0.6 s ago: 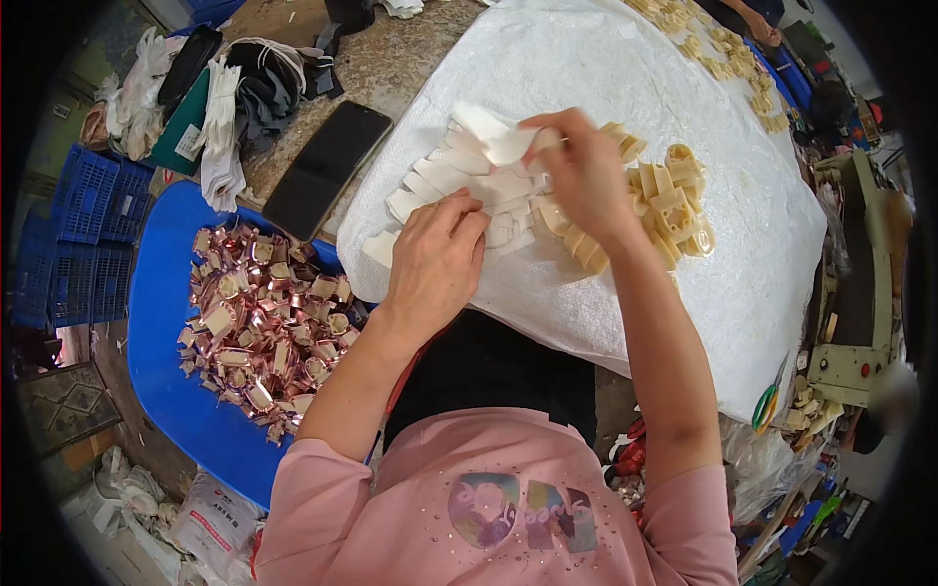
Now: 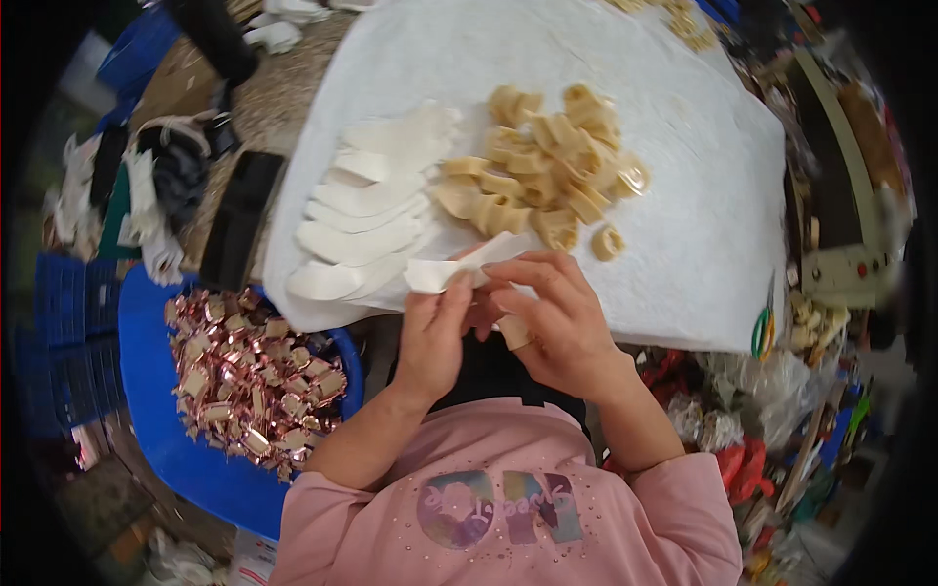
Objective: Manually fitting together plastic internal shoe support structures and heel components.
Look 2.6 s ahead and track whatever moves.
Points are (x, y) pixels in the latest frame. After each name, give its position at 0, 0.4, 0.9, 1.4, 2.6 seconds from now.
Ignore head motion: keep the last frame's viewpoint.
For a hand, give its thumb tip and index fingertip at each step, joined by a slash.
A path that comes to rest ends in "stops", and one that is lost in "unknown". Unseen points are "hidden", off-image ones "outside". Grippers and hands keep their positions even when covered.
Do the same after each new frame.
white curved shoe support strip: (460, 268) (467, 274) (490, 278) (504, 288) hidden
beige plastic heel piece: (607, 243) (611, 238) (623, 257) (574, 318) (546, 306)
left hand: (470, 279)/(491, 261) (476, 285)/(485, 256) (480, 274)/(510, 263) (500, 293)/(535, 274) (509, 306)/(516, 293)
right hand: (519, 315)/(512, 293) (598, 247)/(615, 232) (615, 280)/(633, 257) (558, 314)/(579, 300) (551, 333)/(543, 320)

